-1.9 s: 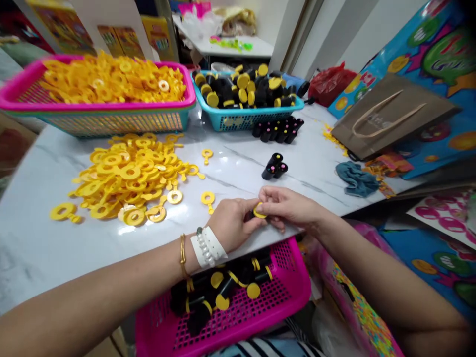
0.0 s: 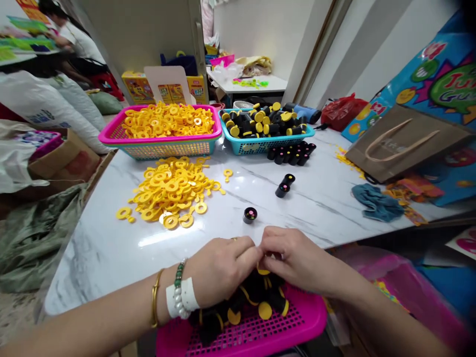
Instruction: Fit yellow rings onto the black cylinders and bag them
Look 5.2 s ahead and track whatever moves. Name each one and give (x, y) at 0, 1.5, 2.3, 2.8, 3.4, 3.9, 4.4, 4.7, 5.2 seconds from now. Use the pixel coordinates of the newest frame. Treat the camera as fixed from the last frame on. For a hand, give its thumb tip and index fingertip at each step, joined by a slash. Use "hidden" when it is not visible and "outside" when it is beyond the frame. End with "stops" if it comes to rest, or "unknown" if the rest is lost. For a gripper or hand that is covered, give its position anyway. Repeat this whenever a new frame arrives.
yellow ring with tab: (263, 269) (254, 207) (254, 215) hidden hidden hidden hidden hidden hidden
black cylinder: (282, 189) (282, 189) (282, 189) (282, 189) (248, 220) (241, 222) stops
yellow ring with tab: hidden hidden hidden hidden hidden hidden hidden (236, 195) (249, 206)
left hand: (255, 261)/(257, 260) (259, 218)/(256, 220) (258, 223)/(257, 223) (279, 283)/(270, 254) (247, 230)/(249, 209) (240, 231)/(243, 220) (240, 232)/(243, 222) (242, 232)/(243, 222) (244, 230)/(243, 220)
right hand: (263, 256)/(267, 268) (253, 209)/(257, 210) (249, 213)/(257, 211) (284, 211)/(286, 204) (253, 233)/(246, 201) (254, 193)/(239, 183) (210, 183)/(212, 183) (235, 192)/(247, 192) (247, 199)/(263, 200)

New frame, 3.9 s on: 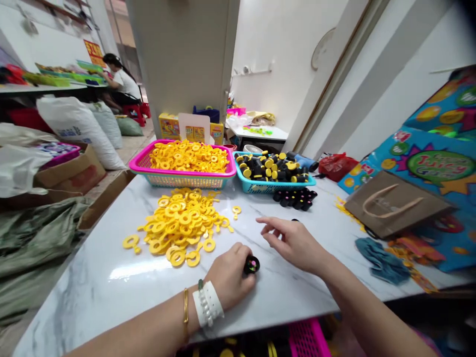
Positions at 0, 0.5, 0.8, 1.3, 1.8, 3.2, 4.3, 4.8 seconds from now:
black cylinder: (251, 265) (251, 266) (253, 266) (254, 264) (257, 269) (260, 273) (258, 276) (264, 311)
yellow ring with tab: hidden hidden (250, 235) (261, 248) (268, 294) (262, 271) (263, 274) (268, 303)
left hand: (251, 276)/(254, 264) (251, 278)/(254, 265) (253, 277)/(254, 265) (255, 275)/(254, 263) (258, 283)/(256, 268) (265, 267)/(267, 274) (272, 292)/(269, 284) (281, 325)/(269, 311)
right hand: (270, 236)/(255, 223) (224, 218)/(226, 218) (250, 232)/(260, 233) (260, 241)/(275, 244) (270, 286)/(267, 273) (259, 264)/(265, 264) (261, 270)/(260, 262) (265, 299)/(262, 297)

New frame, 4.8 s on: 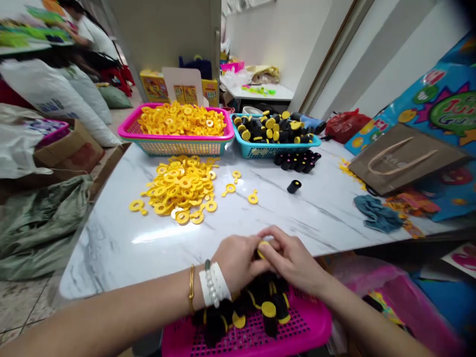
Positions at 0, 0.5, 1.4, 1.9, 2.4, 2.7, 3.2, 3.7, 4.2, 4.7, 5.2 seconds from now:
black cylinder: (294, 186) (294, 179) (237, 220) (240, 226) (242, 228) (242, 227) (244, 223) (241, 223) (242, 228) stops
yellow ring with tab: (253, 198) (253, 198) (252, 197) (247, 224) (245, 225) (246, 224) (248, 223) (245, 218) (246, 224) stops
left hand: (274, 262)/(265, 253) (259, 237)/(256, 228) (241, 231)/(242, 219) (249, 235)/(245, 225) (252, 238)/(246, 230) (252, 237)/(245, 229) (246, 220)/(245, 228) (245, 222)/(244, 226) (251, 235)/(246, 216) (252, 233)/(251, 224) (250, 235)/(250, 228)
right hand: (260, 244)/(258, 243) (278, 179)/(282, 172) (254, 203)/(250, 193) (247, 223)/(240, 221) (239, 219)/(246, 223) (239, 219)/(247, 222) (239, 216)/(244, 216) (240, 226)/(247, 221) (254, 227)/(251, 220) (252, 224)/(251, 217) (241, 221)/(240, 220)

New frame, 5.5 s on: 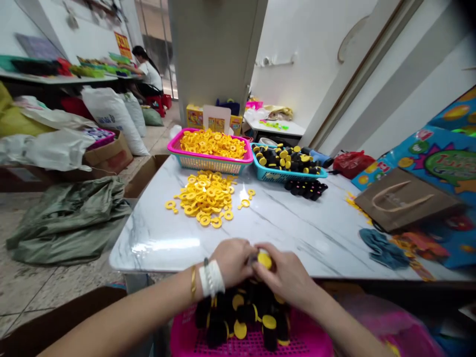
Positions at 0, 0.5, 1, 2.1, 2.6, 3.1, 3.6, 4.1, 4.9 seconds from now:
bunch of black cylinders: (306, 187) (306, 187) (306, 187) (307, 185) (307, 188) (301, 196) (276, 219) stops
left hand: (257, 265)/(257, 260) (270, 246)/(274, 232) (299, 198)/(291, 179) (308, 197)/(299, 177) (308, 202)/(304, 179) (303, 211)/(301, 186) (281, 237)/(276, 203) (274, 250)/(265, 199) (229, 254)/(226, 242)
right hand: (259, 262)/(256, 251) (326, 204)/(320, 207) (321, 179)/(322, 175) (305, 190)/(307, 178) (303, 191)/(306, 177) (298, 199)/(299, 184) (275, 230)/(276, 201) (280, 228)/(279, 202) (257, 297)/(263, 311)

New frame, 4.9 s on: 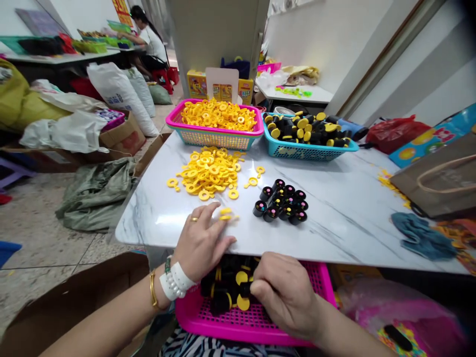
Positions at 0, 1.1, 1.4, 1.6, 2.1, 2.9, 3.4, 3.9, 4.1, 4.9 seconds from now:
black cylinder: (260, 208) (262, 210) (255, 245) (250, 247) (252, 249) (257, 252) (258, 251) (257, 252) (262, 273) hidden
yellow ring with tab: hidden (286, 243) (290, 262) (260, 247) (261, 245) (261, 245) (262, 246) (262, 247) (267, 267) hidden
yellow ring with tab: (225, 213) (220, 206) (220, 206) (220, 206) (220, 206) (220, 206) (220, 206) (220, 206) (220, 206) (254, 226)
left hand: (229, 235)/(226, 222) (263, 221)/(263, 206) (260, 253)/(261, 239) (260, 253)/(260, 241) (262, 253)/(260, 245) (265, 253)/(262, 237) (264, 256)/(264, 238) (261, 256)/(262, 237) (250, 265)/(254, 240) (240, 254)/(247, 245)
right hand: (253, 285)/(260, 299) (291, 256)/(280, 241) (284, 259)/(282, 259) (264, 242)/(267, 246) (259, 236)/(272, 245) (269, 242)/(267, 245) (269, 234)/(267, 241) (253, 248)/(263, 246) (257, 278)/(264, 262) (253, 260)/(246, 236)

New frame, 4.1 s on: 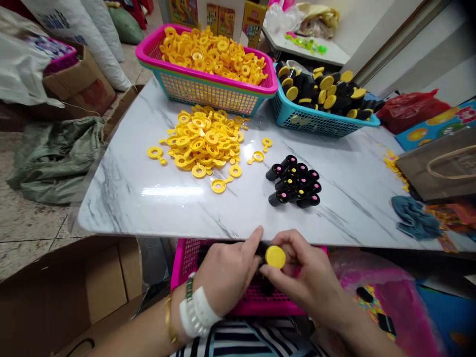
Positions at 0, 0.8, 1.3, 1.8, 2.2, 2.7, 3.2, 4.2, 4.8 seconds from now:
black cylinder: (278, 198) (278, 198) (282, 205) (265, 225) (267, 229) (270, 229) (270, 230) hidden hidden
yellow ring with tab: (219, 185) (262, 211) (296, 232) (275, 224) (275, 222) (277, 223) (275, 223) hidden hidden
black cylinder: (274, 173) (274, 173) (274, 173) (274, 173) (274, 173) (274, 173) (274, 173) (257, 201) (260, 202)
yellow ring with tab: (235, 171) (235, 171) (235, 171) (235, 171) (235, 171) (235, 171) (235, 171) (230, 185) (285, 237)
left hand: (255, 253)/(260, 226) (245, 245)/(255, 235) (284, 213)/(286, 197) (272, 227)/(277, 217) (281, 233)/(283, 212) (281, 234)/(282, 222) (281, 240)/(279, 218) (234, 196)/(231, 196) (269, 225)/(261, 213)
right hand: (263, 268)/(271, 250) (259, 249)/(253, 224) (299, 236)/(292, 220) (277, 217)/(276, 211) (276, 216)/(279, 219) (297, 214)/(290, 220) (271, 217)/(278, 219) (257, 203)/(254, 193) (283, 236)/(275, 241)

